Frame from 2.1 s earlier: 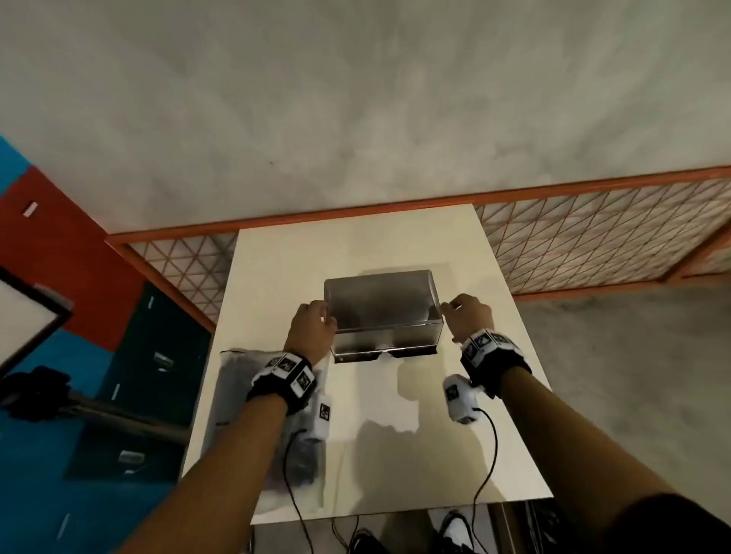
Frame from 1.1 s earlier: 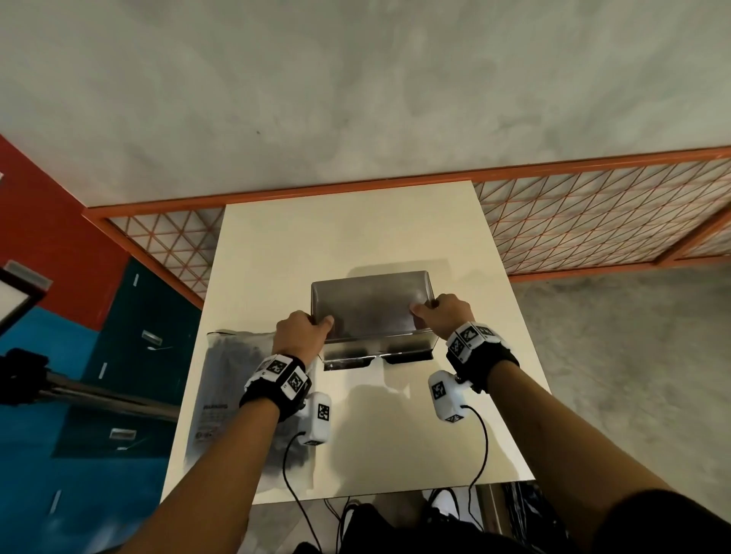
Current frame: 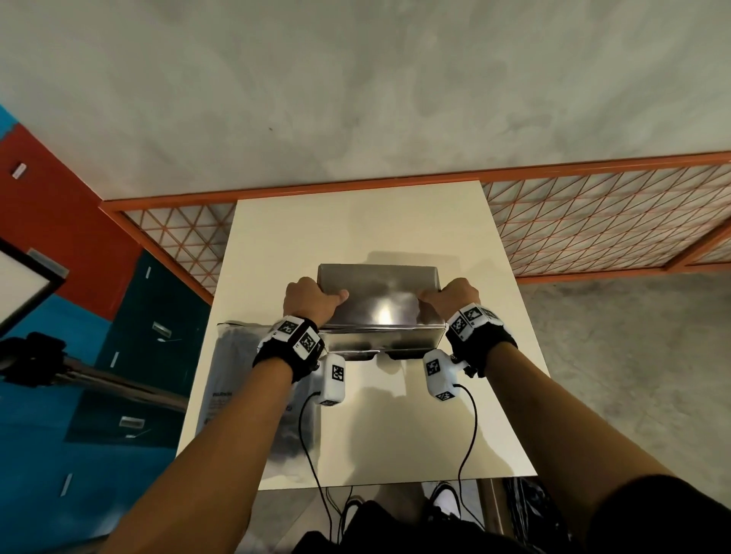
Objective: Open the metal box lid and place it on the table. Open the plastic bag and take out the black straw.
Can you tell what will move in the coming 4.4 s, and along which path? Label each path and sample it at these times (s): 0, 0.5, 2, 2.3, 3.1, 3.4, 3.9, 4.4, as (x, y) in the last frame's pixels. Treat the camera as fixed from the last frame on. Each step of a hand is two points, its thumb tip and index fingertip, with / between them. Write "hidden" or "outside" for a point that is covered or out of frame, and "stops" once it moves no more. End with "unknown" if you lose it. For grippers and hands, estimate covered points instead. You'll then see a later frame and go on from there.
flat steel lid: (379, 295) (400, 370) (487, 420) (487, 423) (487, 424) (496, 425) stops
translucent plastic zip bag: (251, 394) (251, 394) (251, 394) (251, 394) (251, 394) (251, 394) (270, 393) (276, 393)
bunch of black straws: (248, 388) (248, 388) (248, 388) (248, 388) (248, 388) (248, 388) (269, 392) (276, 392)
left hand: (346, 292)/(321, 302) (348, 376)/(329, 370) (453, 429)/(424, 411) (450, 427)/(422, 409) (446, 430)/(420, 406) (360, 409)/(364, 399) (223, 410)/(192, 401) (250, 416)/(218, 415)
right hand: (419, 293)/(439, 301) (452, 359)/(468, 363) (507, 408)/(551, 409) (508, 412)/(551, 412) (503, 410)/(551, 414) (454, 404)/(465, 409) (301, 422)/(318, 422) (281, 418)/(302, 400)

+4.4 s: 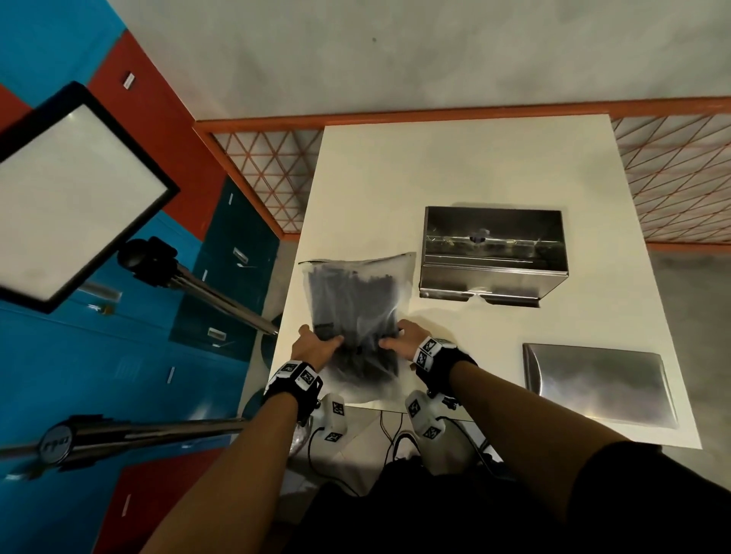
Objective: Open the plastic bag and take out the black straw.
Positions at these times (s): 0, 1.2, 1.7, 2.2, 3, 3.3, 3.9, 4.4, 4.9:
translucent plastic zip bag: (356, 323) (379, 321) (395, 329) (420, 329) (434, 335) (437, 335) (427, 333) (426, 344) (428, 343)
bunch of black straws: (355, 323) (383, 333) (397, 344) (418, 347) (434, 351) (433, 352) (425, 351) stops
left hand: (345, 338)/(313, 333) (360, 325)/(361, 303) (358, 319)/(357, 308) (405, 284)/(401, 249) (471, 278)/(465, 273) (464, 281)/(459, 280) (425, 282)/(424, 286) (433, 287)/(432, 286) (407, 296)/(406, 299)
right hand: (375, 344)/(392, 331) (401, 313)/(402, 301) (438, 280)/(435, 287) (463, 274)/(461, 296) (475, 277)/(474, 288) (479, 278)/(480, 289) (492, 265)/(490, 277) (448, 283)/(443, 287) (462, 293)/(463, 297)

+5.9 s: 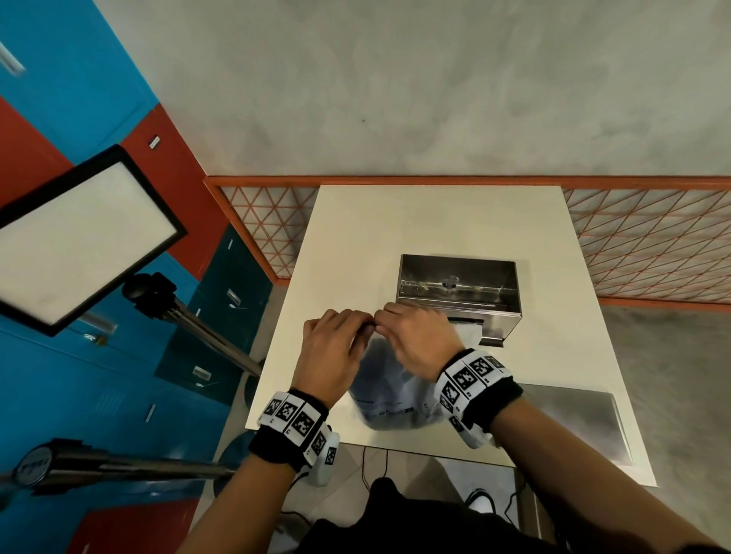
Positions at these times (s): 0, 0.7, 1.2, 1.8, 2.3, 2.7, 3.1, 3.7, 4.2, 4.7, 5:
translucent plastic zip bag: (396, 383) (400, 380) (400, 368) (399, 376) (402, 365) (399, 359) (399, 353) (394, 357) (394, 357) (391, 358) (396, 363)
bunch of black straws: (394, 391) (398, 387) (397, 374) (396, 379) (400, 374) (396, 368) (390, 329) (386, 326) (388, 351) (387, 357) (386, 359)
left hand: (367, 328)/(371, 326) (337, 334)/(340, 332) (334, 330)/(339, 324) (346, 329)/(357, 323) (343, 329)/(361, 324) (330, 332)/(338, 324) (347, 333)/(359, 305) (338, 319)/(346, 314) (343, 338)/(355, 329) (346, 318)/(360, 335) (344, 326)/(349, 326)
right hand: (379, 326)/(380, 327) (396, 329)/(398, 333) (401, 323)/(405, 325) (379, 331)/(366, 319) (403, 325)/(414, 327) (447, 322)/(466, 333) (454, 326)/(442, 325) (446, 351)/(431, 326) (431, 324)/(429, 327) (420, 317)/(423, 341) (429, 333)/(430, 341)

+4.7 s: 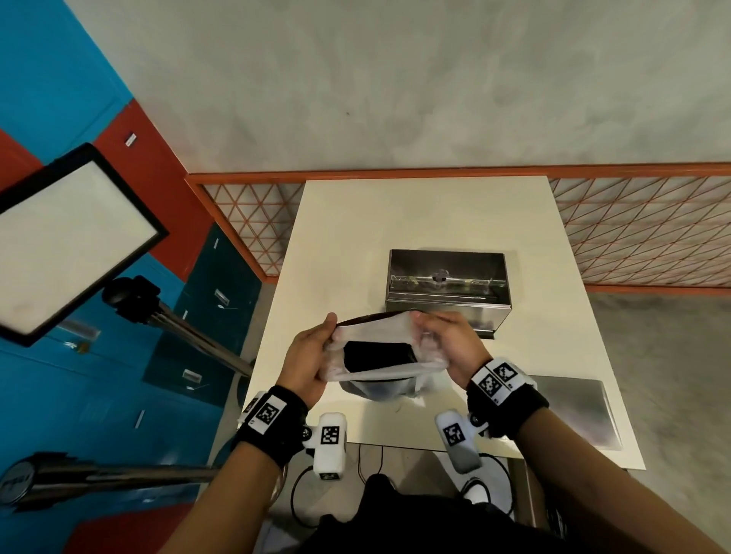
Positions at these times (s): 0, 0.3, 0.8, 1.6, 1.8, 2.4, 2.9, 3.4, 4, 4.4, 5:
translucent plastic zip bag: (383, 355) (387, 361) (391, 355) (396, 350) (397, 347) (386, 356) (379, 361) (385, 368) (391, 373) (392, 377) (393, 369)
bunch of black straws: (378, 355) (377, 357) (379, 347) (384, 329) (384, 325) (382, 342) (375, 349) (377, 351) (384, 358) (386, 367) (385, 355)
left hand: (335, 317)/(350, 333) (334, 325)/(339, 325) (338, 317)/(342, 313) (339, 338)/(346, 301) (349, 337)/(348, 298) (341, 345)/(352, 323) (330, 357)/(342, 320) (335, 341)/(336, 329) (370, 351)/(371, 346) (363, 339)/(366, 363) (341, 346)/(345, 326)
right hand: (410, 313)/(414, 337) (419, 329)/(421, 337) (435, 322)/(427, 310) (432, 336)/(420, 307) (438, 337)/(422, 309) (443, 348)/(428, 334) (420, 349)/(400, 342) (427, 350)/(408, 349) (427, 346)/(399, 334) (436, 350)/(401, 341) (425, 346)/(413, 319)

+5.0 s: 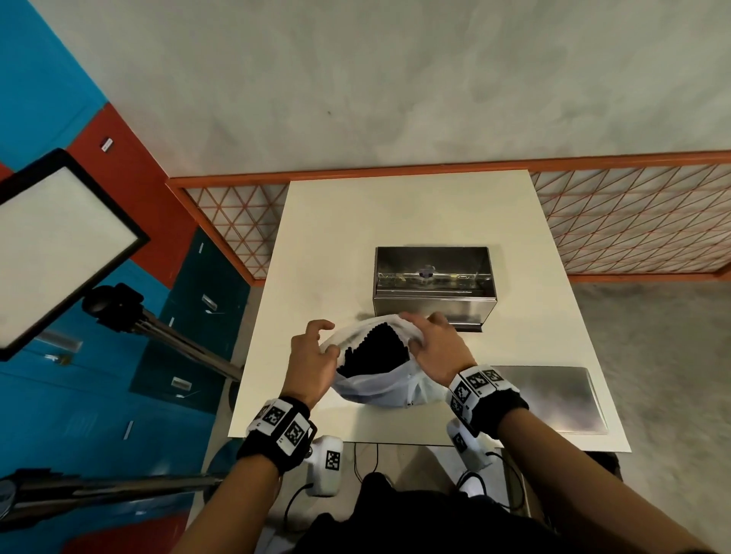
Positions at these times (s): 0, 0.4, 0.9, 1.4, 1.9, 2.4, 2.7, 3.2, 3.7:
bunch of black straws: (373, 352) (374, 340) (378, 345) (377, 331) (382, 341) (380, 340) (385, 364) (387, 359) (388, 372)
left hand: (329, 345)/(332, 325) (343, 356)/(342, 342) (329, 391)/(344, 357) (355, 357)/(363, 361) (354, 389)/(357, 362) (345, 334)/(354, 321) (358, 323)/(360, 347) (354, 315)/(362, 336) (357, 330)/(357, 329)
right hand: (412, 342)/(400, 315) (415, 344)/(401, 325) (435, 362)/(420, 346) (410, 347)/(410, 335) (426, 369)/(407, 357) (410, 337)/(404, 321) (413, 328)/(414, 342) (404, 313)/(399, 327) (422, 318)/(417, 333)

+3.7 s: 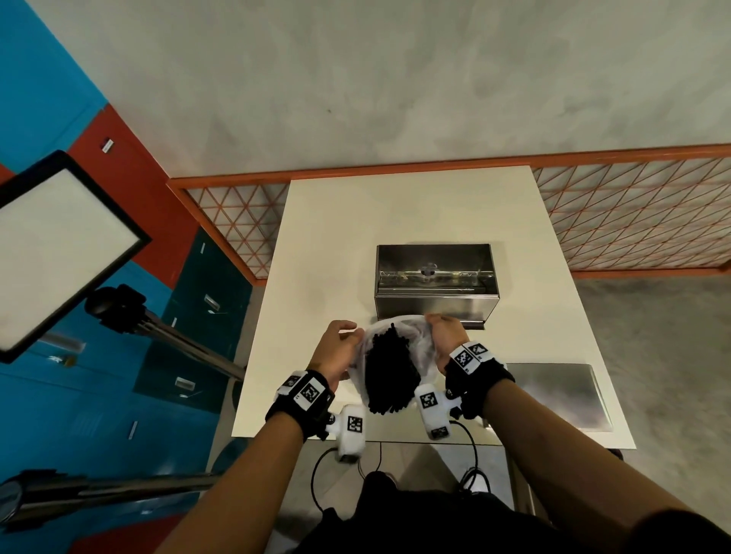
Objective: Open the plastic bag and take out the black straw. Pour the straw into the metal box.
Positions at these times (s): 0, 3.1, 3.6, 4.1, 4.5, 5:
translucent plastic zip bag: (394, 360) hidden hidden (433, 328) (478, 270) (478, 251)
bunch of black straws: (391, 370) hidden hidden (409, 302) (424, 248) (430, 256)

